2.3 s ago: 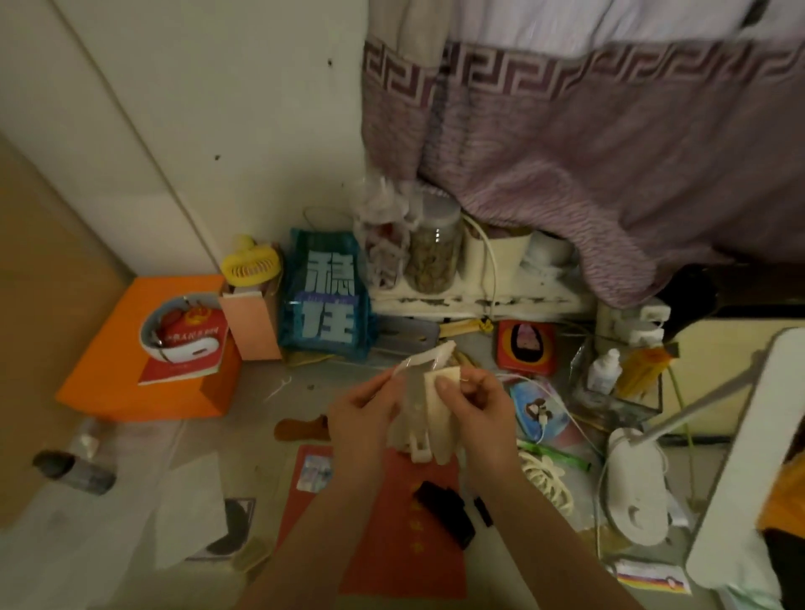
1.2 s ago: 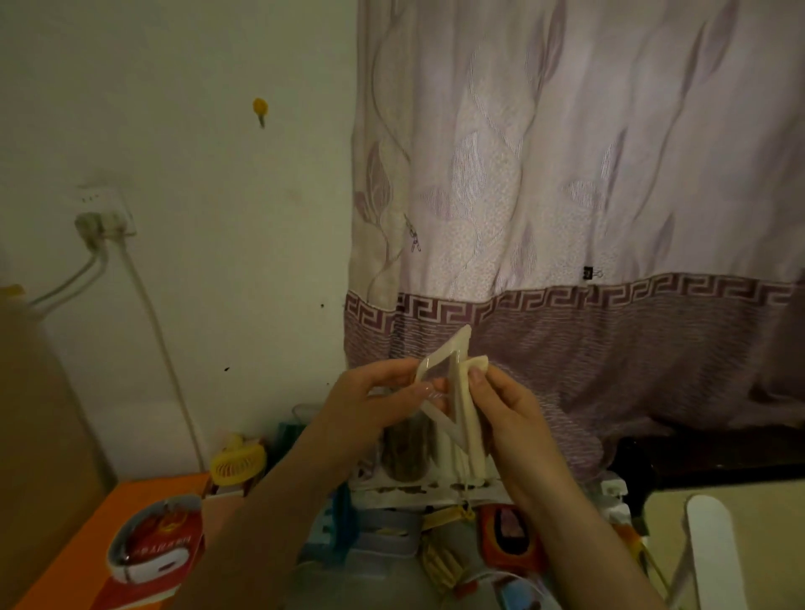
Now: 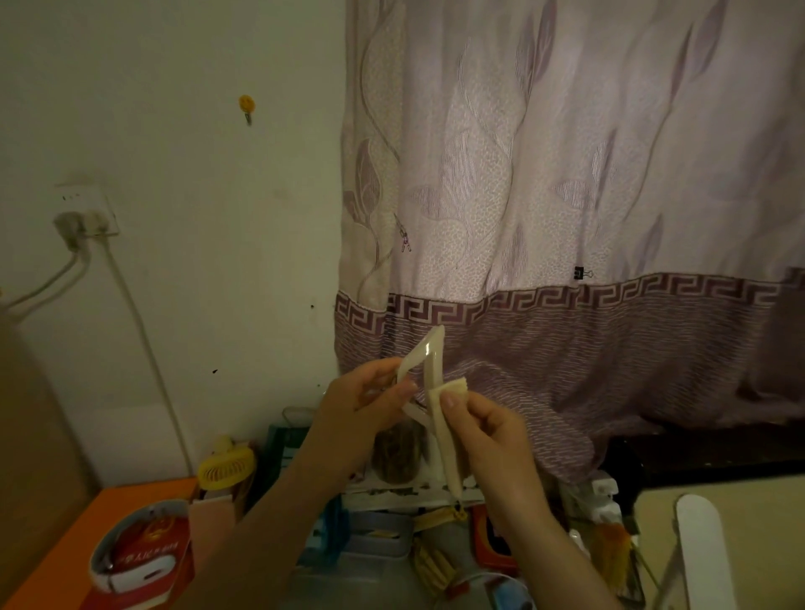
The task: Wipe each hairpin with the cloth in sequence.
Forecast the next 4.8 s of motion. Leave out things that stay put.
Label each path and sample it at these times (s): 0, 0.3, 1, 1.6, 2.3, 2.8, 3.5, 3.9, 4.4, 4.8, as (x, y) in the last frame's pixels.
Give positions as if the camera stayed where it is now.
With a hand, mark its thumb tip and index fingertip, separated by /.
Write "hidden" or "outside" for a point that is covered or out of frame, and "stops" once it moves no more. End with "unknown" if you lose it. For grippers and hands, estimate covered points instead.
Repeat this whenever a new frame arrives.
cream cleaning cloth: (447, 428) (441, 448) (453, 404) (450, 452) (473, 423) (455, 428) (473, 439) (471, 426) (472, 434) (456, 445)
pale triangular hair claw clip: (423, 375) (422, 378) (430, 402) (424, 381) (412, 388) (419, 384) (427, 409) (427, 405) (416, 395) (422, 392)
left hand: (412, 378)/(420, 358) (409, 377)/(420, 358) (419, 398)/(429, 380) (417, 389)/(414, 368) (411, 362)/(404, 344) (406, 362)/(391, 353) (427, 402)/(430, 389) (421, 402)/(427, 390) (407, 389)/(402, 378) (428, 394)/(411, 373)
right hand: (444, 395)/(425, 407) (441, 409)/(419, 423) (445, 371)/(434, 379) (445, 423)/(431, 419) (455, 394)/(443, 386) (441, 394)/(438, 378) (451, 412)/(444, 386) (456, 390)/(442, 384) (458, 402)/(464, 397) (453, 405)/(448, 401)

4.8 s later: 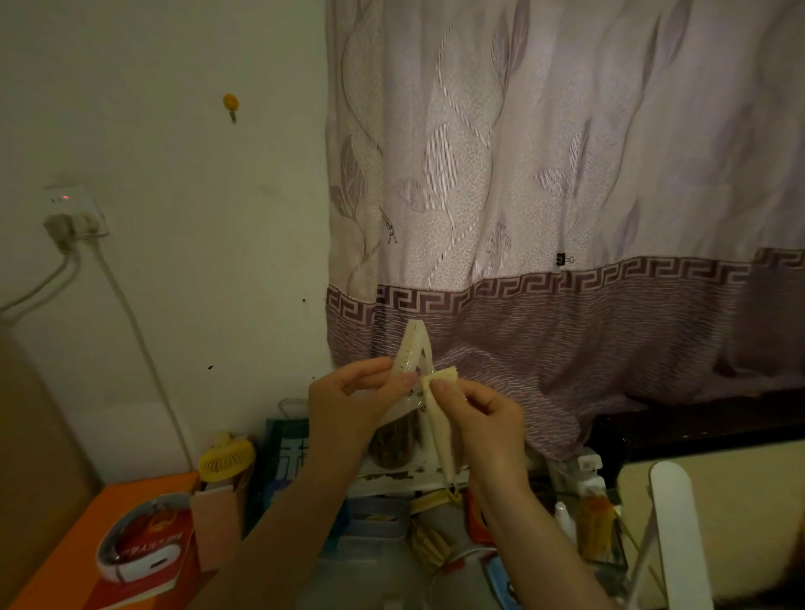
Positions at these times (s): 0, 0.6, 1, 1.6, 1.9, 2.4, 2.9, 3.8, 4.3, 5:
cream cleaning cloth: (440, 420) (471, 425) (481, 429) (464, 433) (455, 434) (466, 436) (481, 411) (473, 427) (459, 484) outside
pale triangular hair claw clip: (407, 372) (427, 400) (439, 411) (421, 401) (416, 396) (419, 394) (433, 388) (428, 416) (409, 480) outside
left hand: (413, 374)/(397, 355) (428, 372)/(423, 332) (429, 374)/(430, 358) (412, 360)/(401, 346) (409, 358)/(396, 346) (410, 371)/(400, 335) (415, 381)/(410, 357) (410, 391)/(405, 394) (383, 453)/(378, 453) outside
right hand: (437, 383)/(432, 380) (452, 394)/(446, 395) (467, 398)/(461, 405) (457, 403)/(443, 400) (444, 402)/(437, 396) (446, 397)/(441, 406) (467, 378)/(459, 382) (461, 394)/(457, 395) (450, 446)/(440, 459) (367, 591)/outside

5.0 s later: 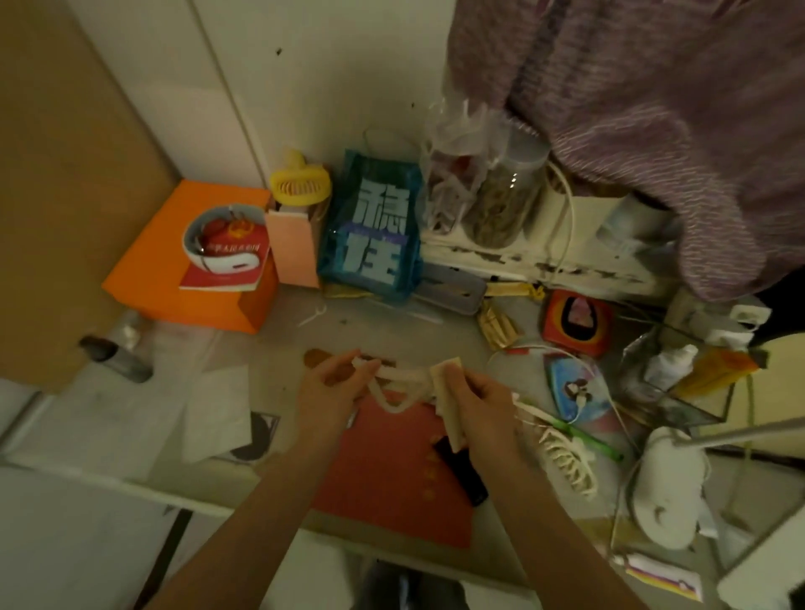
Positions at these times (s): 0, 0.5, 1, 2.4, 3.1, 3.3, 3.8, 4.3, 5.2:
cream cleaning cloth: (448, 402) (385, 450) (365, 455) (504, 450) (494, 413) (490, 380) (531, 333) (655, 308) outside
pale triangular hair claw clip: (398, 386) (346, 439) (333, 445) (329, 445) (329, 445) (329, 445) hidden hidden hidden
cream rectangular hair claw clip: (448, 384) (448, 384) (448, 384) (448, 386) (449, 367) (465, 338) (516, 285) (644, 232) (791, 211)
left hand: (374, 361)/(363, 355) (322, 416)/(317, 415) (313, 428)/(307, 428) (444, 382)/(433, 379) (431, 358)/(433, 356) (446, 331)/(450, 331) (497, 271)/(487, 260) (625, 227)/(629, 194) (781, 173)/outside
right hand: (447, 362)/(435, 383) (385, 419)/(380, 435) (369, 421)/(364, 430) (504, 426)/(504, 444) (498, 379)/(489, 380) (492, 349)/(493, 344) (527, 296)/(532, 288) (677, 254)/(629, 237) outside

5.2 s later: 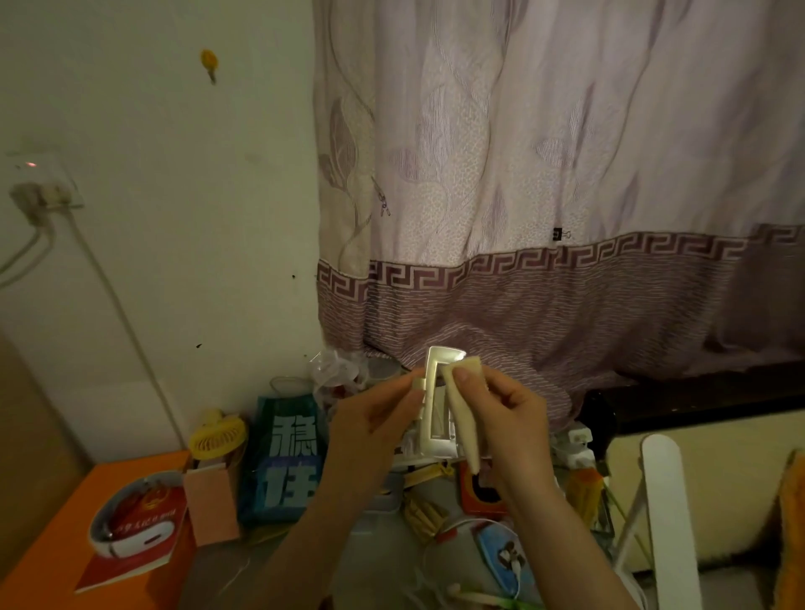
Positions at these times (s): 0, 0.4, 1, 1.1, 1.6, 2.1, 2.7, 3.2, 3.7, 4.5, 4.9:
cream cleaning cloth: (464, 410) (480, 401) (485, 419) (483, 418) (451, 425) (471, 420) (470, 420) (472, 433) (471, 419) (472, 455) (453, 450)
cream rectangular hair claw clip: (440, 401) (431, 412) (423, 393) (429, 382) (410, 365) (422, 381) (435, 418) (430, 413) (439, 439) (416, 392) (414, 388)
left hand: (421, 391)/(435, 371) (424, 386)/(445, 369) (422, 358)/(421, 323) (421, 352)/(400, 309) (407, 361)/(390, 328) (413, 364)/(407, 326) (435, 391)/(443, 356) (429, 379)/(434, 349) (440, 410)/(456, 376) (401, 368)/(396, 348) (398, 366)/(384, 360)
right hand: (457, 373)/(450, 367) (465, 363)/(456, 355) (466, 375)/(451, 372) (469, 373)/(457, 372) (455, 380)/(444, 375) (464, 378)/(457, 367) (458, 377)/(452, 366) (455, 393)/(450, 376) (453, 375)/(454, 373) (461, 416)/(461, 408) (449, 413)/(454, 382)

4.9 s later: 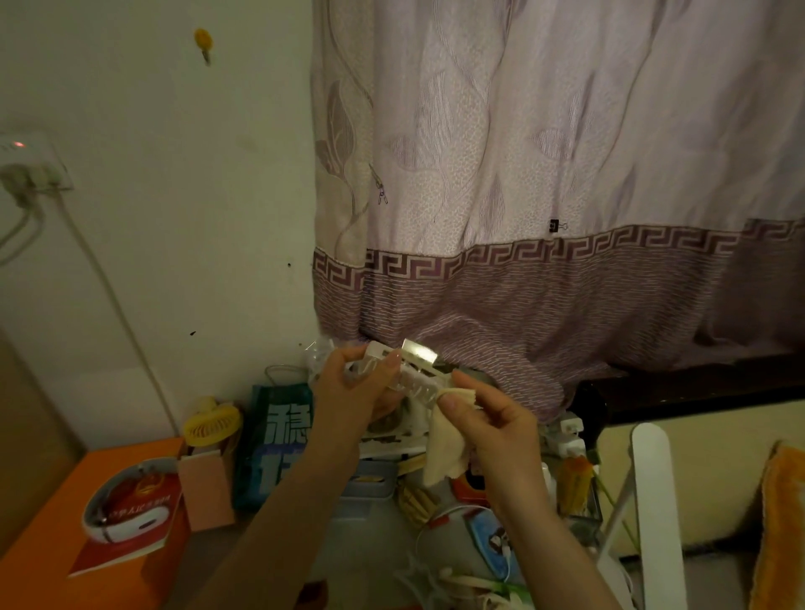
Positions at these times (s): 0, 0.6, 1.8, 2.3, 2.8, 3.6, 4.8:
cream cleaning cloth: (448, 435) (474, 417) (478, 409) (474, 410) (454, 414) (436, 440) (449, 415)
cream rectangular hair claw clip: (410, 375) (423, 380) (446, 393) (439, 408) (432, 388) (421, 377) (411, 409)
left hand: (394, 353)/(380, 347) (409, 370)/(394, 370) (432, 379)/(426, 355) (445, 393)/(449, 368) (429, 385)/(433, 366) (415, 374)/(419, 349) (413, 389)/(417, 395)
right hand: (445, 399)/(450, 369) (464, 377)/(459, 367) (467, 363)/(467, 347) (455, 368)/(449, 354) (442, 375)/(450, 365) (428, 393)/(413, 393) (446, 372)/(444, 365)

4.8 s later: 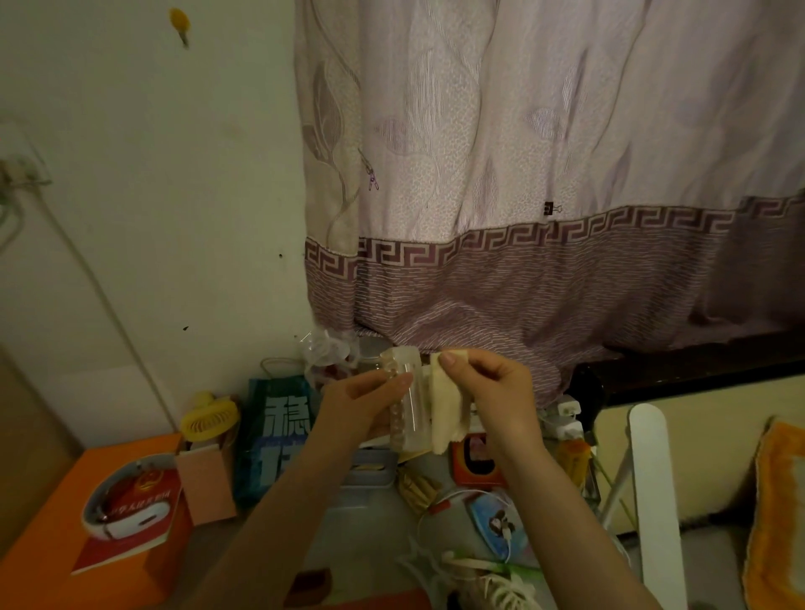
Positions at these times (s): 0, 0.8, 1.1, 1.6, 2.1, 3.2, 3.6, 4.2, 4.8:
cream cleaning cloth: (447, 402) (441, 398) (439, 417) (439, 471) (404, 559) outside outside outside outside
cream rectangular hair claw clip: (407, 397) (410, 392) (403, 383) (401, 425) (365, 544) outside outside (324, 597) (330, 608)
left hand: (409, 377)/(414, 383) (411, 372)/(418, 372) (403, 365)/(410, 375) (397, 408)/(407, 415) (358, 527)/(372, 523) (322, 599)/(321, 589) (321, 596)/(316, 599) (355, 609)/(343, 608) outside
right hand: (442, 359)/(440, 352) (436, 370)/(441, 400) (428, 391)/(418, 397) (428, 436)/(433, 411) (393, 516)/(383, 527) (348, 592)/(345, 607) (350, 593)/(343, 608) (415, 599)/(408, 607) (482, 608)/outside

